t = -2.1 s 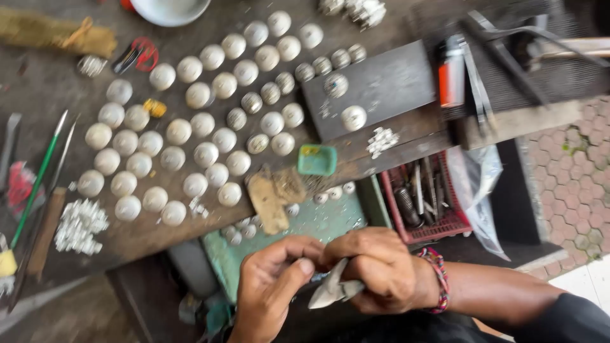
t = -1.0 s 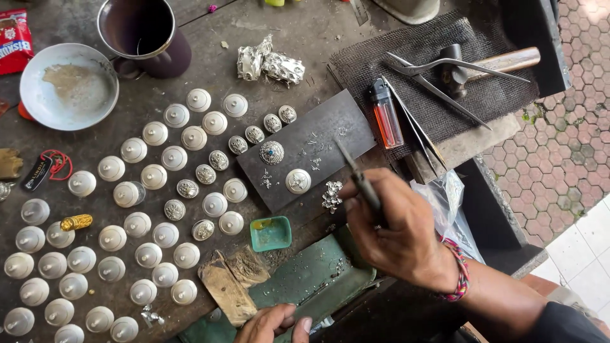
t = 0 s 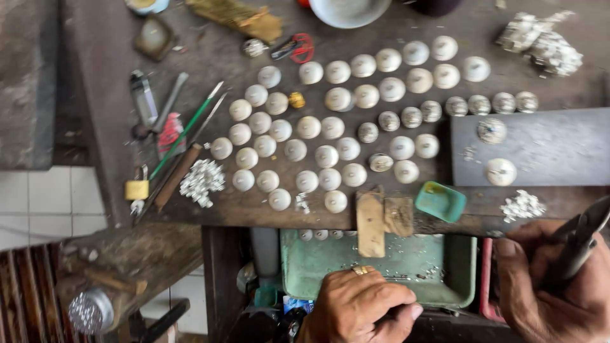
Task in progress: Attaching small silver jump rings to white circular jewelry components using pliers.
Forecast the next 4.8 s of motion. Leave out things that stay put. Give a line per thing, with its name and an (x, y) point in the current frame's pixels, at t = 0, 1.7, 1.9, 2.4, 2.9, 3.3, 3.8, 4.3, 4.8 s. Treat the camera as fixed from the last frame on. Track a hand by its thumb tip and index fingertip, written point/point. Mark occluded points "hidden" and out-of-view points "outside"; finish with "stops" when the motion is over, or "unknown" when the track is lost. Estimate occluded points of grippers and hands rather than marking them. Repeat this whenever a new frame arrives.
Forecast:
metal cutting pliers: (578, 244) (455, 269) (467, 275) (463, 274) (463, 275) (468, 301) outside outside (489, 342)
left hand: (419, 304)/(408, 298) (384, 266)/(373, 256) (293, 229)/(291, 221) (284, 208)/(288, 198) (285, 207)/(288, 199) (292, 247)/(302, 235) (393, 300)/(404, 302) (408, 299)/(425, 293) (426, 313)/(441, 302)
right hand: (510, 236)/(523, 242) (470, 283)/(469, 272) (445, 274)/(475, 278) (437, 258)/(469, 284) (441, 261)/(473, 284) (435, 282)/(465, 304) (399, 322)/outside (425, 316)/outside (463, 325)/outside

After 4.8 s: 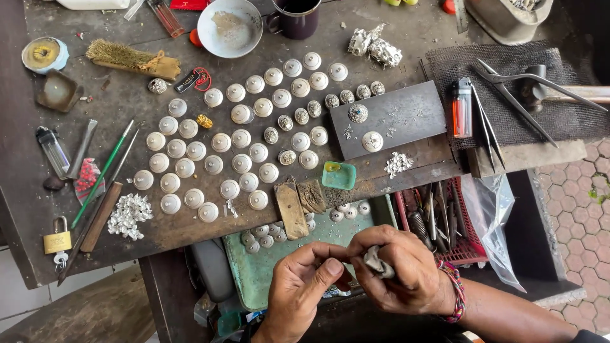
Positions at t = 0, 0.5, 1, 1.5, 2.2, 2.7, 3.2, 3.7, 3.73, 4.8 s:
metal cutting pliers: (378, 264) (372, 272) (372, 269) (357, 256) (311, 278) (312, 277) (313, 276) (320, 276) (321, 274) (350, 267)
tiny silver piece: hidden (334, 275) (333, 268) (306, 269) (260, 258) (264, 257) (267, 257) (269, 256) (271, 255) (300, 263)
left hand: (339, 263)/(354, 254) (332, 271)/(331, 274) (331, 269)/(333, 270) (303, 269)/(301, 276) (259, 259)/(257, 267) (263, 258)/(258, 268) (266, 259)/(262, 265) (269, 257)/(266, 265) (272, 258)/(269, 264) (295, 261)/(296, 266)
right hand: (359, 258)/(386, 267) (345, 277)/(368, 264) (346, 270)/(367, 264) (329, 269)/(359, 275) (305, 293)/(307, 296) (306, 292)/(306, 292) (308, 292)/(313, 292) (316, 291)/(321, 291) (317, 290)/(322, 289) (328, 283)/(354, 285)

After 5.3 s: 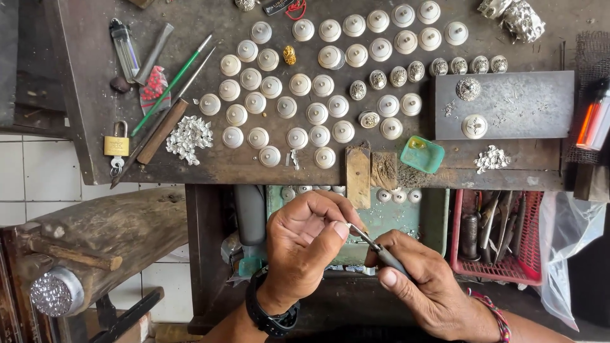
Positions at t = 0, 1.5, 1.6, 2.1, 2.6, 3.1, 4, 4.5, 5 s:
metal cutting pliers: (387, 256) (445, 277) (447, 276) (452, 258) (428, 257) (385, 260) (385, 259) (426, 266) (449, 263)
tiny silver piece: (348, 225) (395, 256) (402, 258) (407, 254) (378, 242) (348, 228) (347, 228) (372, 241) (409, 255)
left hand: (343, 224)/(344, 228) (393, 252)/(390, 255) (401, 256)/(396, 258) (405, 254)/(401, 253) (377, 243)/(374, 247) (344, 232)/(342, 237) (346, 229)/(343, 234) (370, 241)/(370, 245) (406, 253)/(403, 254)
right hand: (387, 273)/(369, 271) (405, 267)/(447, 280) (407, 266)/(454, 281) (416, 255)/(441, 266) (403, 270)/(430, 284) (385, 277)/(369, 276) (383, 275)/(379, 276) (397, 270)/(422, 279) (418, 258)/(444, 260)

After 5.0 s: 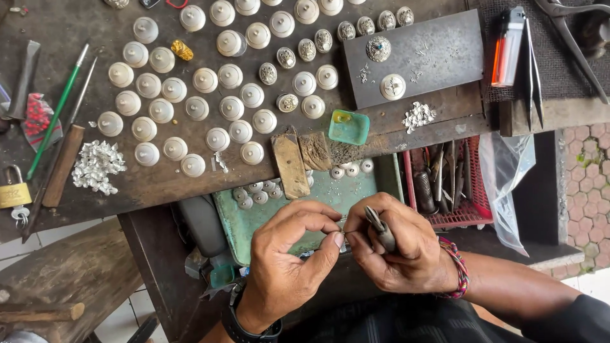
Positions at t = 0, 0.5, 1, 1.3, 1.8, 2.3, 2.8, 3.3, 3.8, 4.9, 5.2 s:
metal cutting pliers: (382, 232) (381, 242) (327, 245) (324, 244) (325, 245) (326, 244) (361, 247) (390, 232) (404, 215) (478, 111) (473, 118)
tiny silver piece: (342, 233) (334, 235) (275, 225) (272, 225) (273, 224) (274, 225) (295, 233) (338, 238) hidden hidden hidden
left hand: (338, 233)/(337, 234) (331, 233)/(331, 239) (270, 229)/(269, 234) (269, 228)/(268, 234) (270, 228)/(271, 232) (272, 227)/(271, 232) (292, 232)/(292, 241) (333, 239)/(336, 244) (343, 233)/(352, 227) (166, 188)/(167, 178) (172, 187)/(174, 170)
right hand: (354, 233)/(376, 231) (347, 240)/(386, 245) (324, 265)/(319, 265) (323, 266)/(319, 264) (323, 262)/(325, 265) (323, 263)/(329, 264) (338, 261)/(356, 254) (348, 243)/(375, 210) (384, 216)/(410, 230) (428, 126)/(437, 116) (426, 129)/(429, 121)

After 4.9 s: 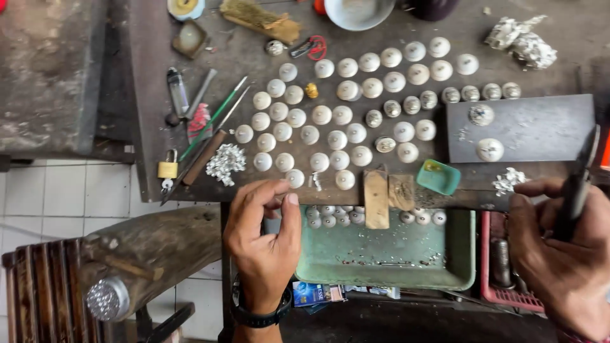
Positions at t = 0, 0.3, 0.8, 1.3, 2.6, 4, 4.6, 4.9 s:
metal cutting pliers: (576, 191) (569, 197) (563, 196) (560, 196) (438, 279) (394, 277) stops
tiny silver piece: hidden hidden (322, 194) hidden hidden (356, 244) stops
left hand: (284, 194)/(289, 186) (282, 194)/(289, 182) (317, 206)/(319, 194) (320, 203)/(323, 206) (417, 268)/(400, 257) (353, 245)/(352, 252) stops
right hand: (517, 194)/(528, 186) (513, 196)/(518, 190) (508, 196)/(518, 189) (513, 189)/(534, 224) (453, 286)/(459, 286) (394, 293)/(385, 294) (390, 291)/(390, 301) (388, 290)/(385, 294)

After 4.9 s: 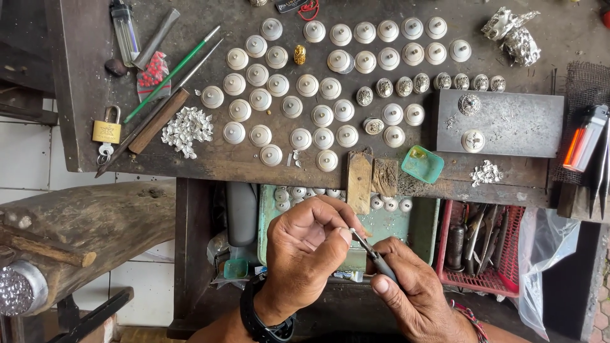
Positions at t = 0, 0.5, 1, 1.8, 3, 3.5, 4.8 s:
metal cutting pliers: (381, 264) (381, 265) (449, 271) (427, 268) (387, 261) (405, 266) (430, 259)
tiny silver piece: (351, 230) (352, 231) (390, 257) (384, 249) (354, 230) (361, 233) (384, 250)
left hand: (346, 229)/(344, 239) (349, 229)/(344, 240) (384, 256)/(384, 263) (381, 246)/(379, 252) (351, 227)/(348, 236) (357, 229)/(355, 240) (383, 249)/(380, 253)
right hand: (380, 280)/(371, 282) (378, 279)/(374, 281) (408, 263)/(433, 270) (401, 279)/(424, 289) (390, 276)/(380, 282) (394, 280)/(395, 277) (400, 271)/(433, 284)

